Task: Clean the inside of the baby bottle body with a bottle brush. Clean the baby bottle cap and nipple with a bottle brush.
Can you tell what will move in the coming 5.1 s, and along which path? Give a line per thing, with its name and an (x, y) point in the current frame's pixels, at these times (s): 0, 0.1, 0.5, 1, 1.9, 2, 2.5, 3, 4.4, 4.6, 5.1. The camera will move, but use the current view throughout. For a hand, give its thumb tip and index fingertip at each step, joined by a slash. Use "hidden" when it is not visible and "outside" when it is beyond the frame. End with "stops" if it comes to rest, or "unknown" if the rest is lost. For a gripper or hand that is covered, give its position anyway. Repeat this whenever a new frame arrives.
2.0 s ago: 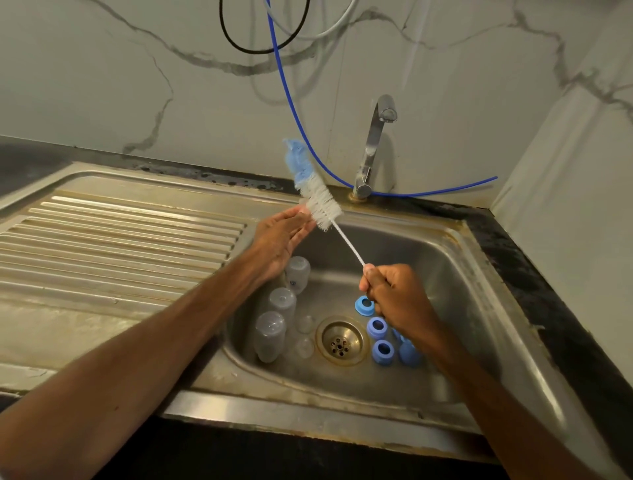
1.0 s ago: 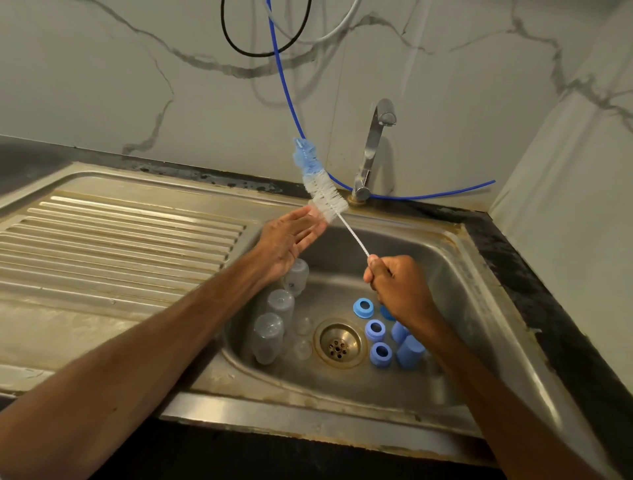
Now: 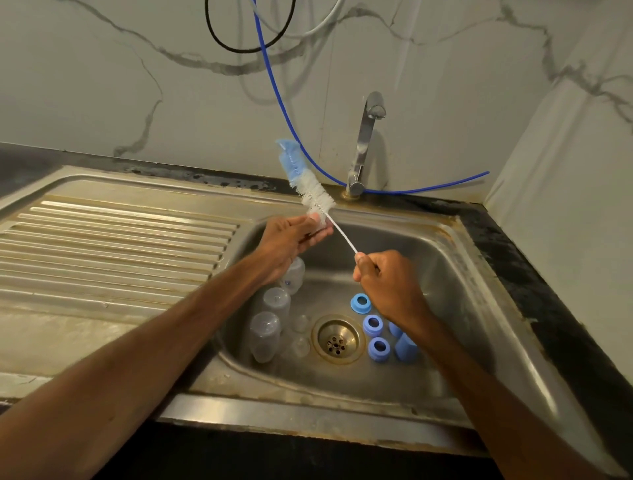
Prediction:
blue and white bottle brush: (319, 201) (321, 203) (339, 199) (334, 203) (345, 199) (342, 196) (312, 233) (315, 240) (311, 228) (327, 220) (298, 234)
clear bottle nipple: (318, 219) (320, 226) hidden hidden hidden hidden (323, 297) stops
light blue bottle ring: (361, 303) (361, 303) (361, 303) (361, 303) (363, 291) (352, 276) (250, 198) (277, 207) (293, 206) (323, 218) (261, 195)
left hand: (318, 221)/(326, 221) (321, 224)/(328, 224) (347, 287)/(347, 278) (332, 286)/(335, 279) (357, 294)/(364, 281) (354, 283)/(357, 271) (245, 183)/(260, 191) (274, 195)/(281, 199) (293, 203)/(301, 209) (315, 212)/(323, 217) (259, 188)/(266, 195)
right hand: (362, 250)/(362, 280) (368, 247)/(369, 275) (381, 242)/(379, 270) (376, 244)/(375, 273) (389, 242)/(385, 269) (386, 244)/(382, 271) (369, 267)/(390, 299) (369, 270)/(389, 302) (353, 265)/(371, 280) (360, 262)/(377, 276) (344, 267)/(360, 306)

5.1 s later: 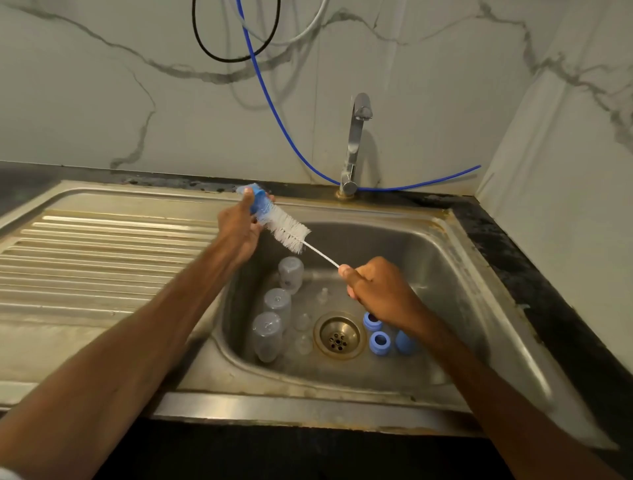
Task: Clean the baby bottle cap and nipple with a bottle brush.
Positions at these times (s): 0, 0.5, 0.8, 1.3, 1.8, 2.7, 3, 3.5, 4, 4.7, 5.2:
blue and white bottle brush: (294, 236) (291, 237) (320, 231) (315, 207) (315, 202) (316, 200) (312, 198) (304, 215) (311, 199) (326, 195) (315, 210)
light blue bottle ring: (257, 199) (247, 204) (234, 199) (288, 197) (301, 214) (309, 217) (306, 216) (284, 213) (297, 211) (309, 211) (301, 215)
left hand: (255, 193)/(262, 199) (243, 194)/(249, 202) (239, 193)/(244, 196) (284, 190)/(294, 193) (301, 201)/(307, 200) (304, 204)/(310, 205) (300, 203)/(309, 205) (282, 203)/(293, 200) (289, 204)/(301, 202) (300, 202)/(315, 206) (308, 220)/(310, 206)
right hand: (341, 265)/(358, 302) (344, 265)/(375, 293) (369, 261)/(386, 286) (359, 252)/(367, 289) (352, 248)/(357, 287) (352, 245)/(361, 281) (346, 241)/(360, 277) (350, 258)/(359, 297) (355, 239)/(358, 280) (363, 240)/(367, 281) (355, 258)/(366, 298)

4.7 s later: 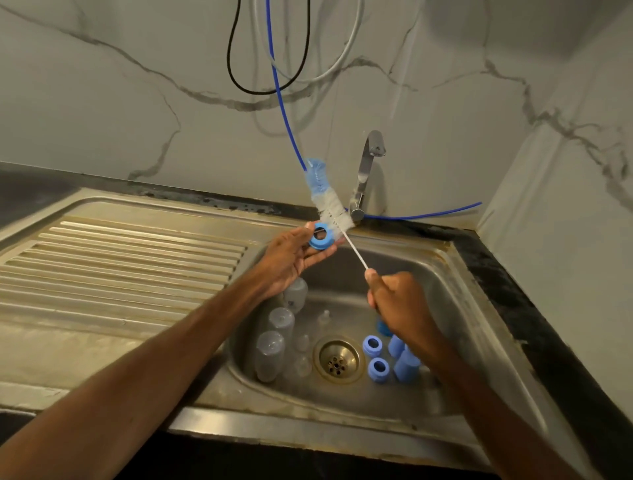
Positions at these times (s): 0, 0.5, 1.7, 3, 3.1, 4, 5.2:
blue and white bottle brush: (338, 222) (327, 235) (321, 240) (379, 212) (380, 212) (387, 205) (335, 256)
light blue bottle ring: (320, 236) (313, 239) (300, 234) (370, 320) (368, 320) (362, 322) (362, 322)
translucent blue bottle cap: (384, 328) (384, 328) (384, 328) (384, 328) (384, 328) (383, 319) (266, 223)
left hand: (312, 227)/(325, 230) (319, 244)/(321, 231) (304, 219)/(308, 230) (369, 331)/(368, 316) (365, 329)/(367, 314) (378, 320)/(389, 302) (259, 216)/(271, 223)
right hand: (371, 267)/(373, 307) (362, 284)/(371, 323) (350, 285)/(354, 322) (417, 259)/(418, 293) (417, 258)/(419, 292) (421, 255)/(423, 289) (384, 298)/(381, 311)

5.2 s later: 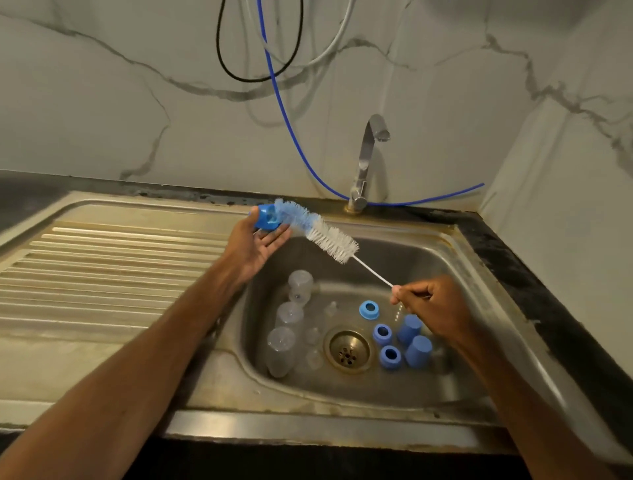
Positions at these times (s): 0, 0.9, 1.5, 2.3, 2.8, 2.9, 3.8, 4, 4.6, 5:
blue and white bottle brush: (342, 247) (337, 255) (331, 249) (319, 250) (320, 254) (317, 255) (323, 252) stops
translucent blue bottle cap: (267, 217) (264, 214) (273, 221) (263, 217) (264, 217) (264, 215) (264, 215) (264, 215) (264, 215) (237, 207)
left hand: (260, 210)/(273, 216) (256, 206)/(269, 211) (272, 212)/(280, 219) (259, 208)/(268, 217) (261, 208)/(277, 218) (259, 206)/(277, 218) (263, 208)/(271, 216) (261, 208)/(272, 217) (260, 206)/(271, 217) (232, 201)/(248, 207)
right hand: (394, 286)/(392, 300) (388, 293)/(399, 321) (378, 288)/(388, 307) (392, 278)/(396, 288) (391, 281)/(393, 307) (387, 279)/(389, 314) (380, 289)/(385, 311) (388, 290)/(389, 302) (384, 282)/(383, 304) (393, 279)/(387, 308)

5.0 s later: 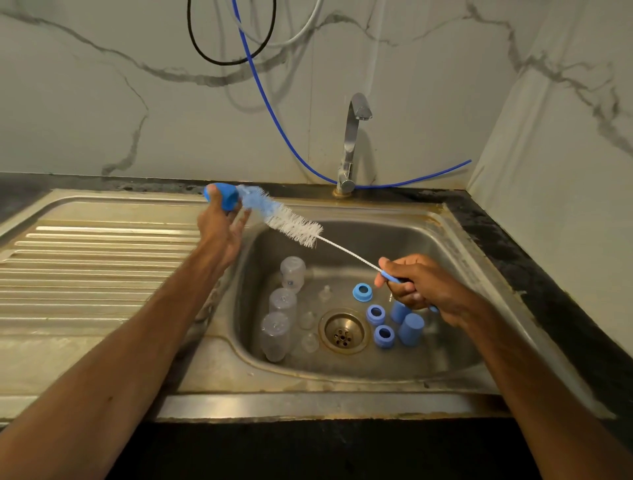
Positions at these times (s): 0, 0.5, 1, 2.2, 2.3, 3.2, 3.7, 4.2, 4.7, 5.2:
blue and white bottle brush: (308, 232) (320, 198) (314, 193) (316, 208) (322, 196) (313, 207) (307, 211) (320, 196) (303, 217) (315, 196)
translucent blue bottle cap: (223, 196) (304, 209) (303, 208) (291, 205) (307, 208) (290, 209) (286, 217) (308, 215) (282, 219) (310, 224)
left hand: (217, 189)/(234, 195) (302, 202)/(313, 206) (301, 205)/(310, 205) (288, 202)/(293, 200) (300, 205)/(306, 205) (285, 198)/(297, 206) (292, 203)/(295, 205) (297, 206)/(307, 210) (281, 201)/(289, 202) (323, 231)/(314, 213)
right hand: (381, 258)/(376, 287) (369, 257)/(353, 264) (355, 252)/(342, 262) (358, 261)/(347, 277) (359, 255)/(347, 269) (355, 260)/(348, 278) (351, 267)/(344, 286) (357, 254)/(348, 270) (349, 271)/(340, 289) (358, 252)/(348, 270)

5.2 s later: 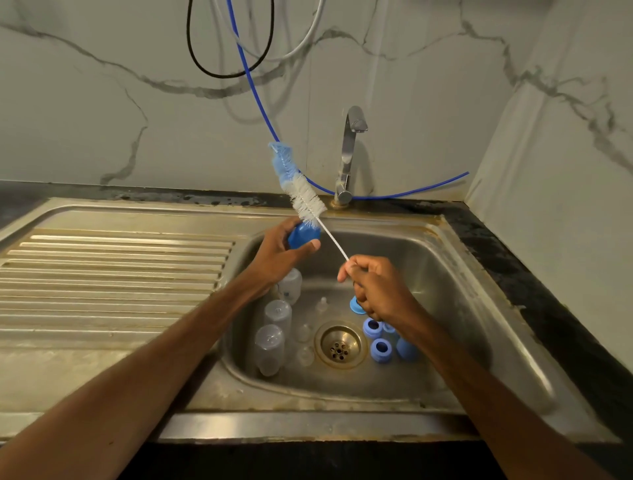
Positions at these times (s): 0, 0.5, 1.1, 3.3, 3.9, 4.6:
blue and white bottle brush: (311, 208) (315, 216) (304, 222) (347, 168) (313, 197) (319, 203)
translucent blue bottle cap: (304, 236) (290, 225) (278, 221) (400, 304) hidden hidden
clear baby bottle body: (278, 317) (278, 317) (278, 317) (278, 317) (277, 312) (297, 215)
left hand: (319, 242)/(310, 224) (305, 223)/(299, 213) (278, 209)/(294, 215) (342, 280)/(346, 271) (303, 318)/(280, 286) (292, 205)/(294, 202)
right hand: (353, 264)/(343, 282) (357, 271)/(347, 288) (345, 279)/(336, 297) (385, 240)/(378, 260) (364, 257)/(360, 276) (366, 259)/(357, 277)

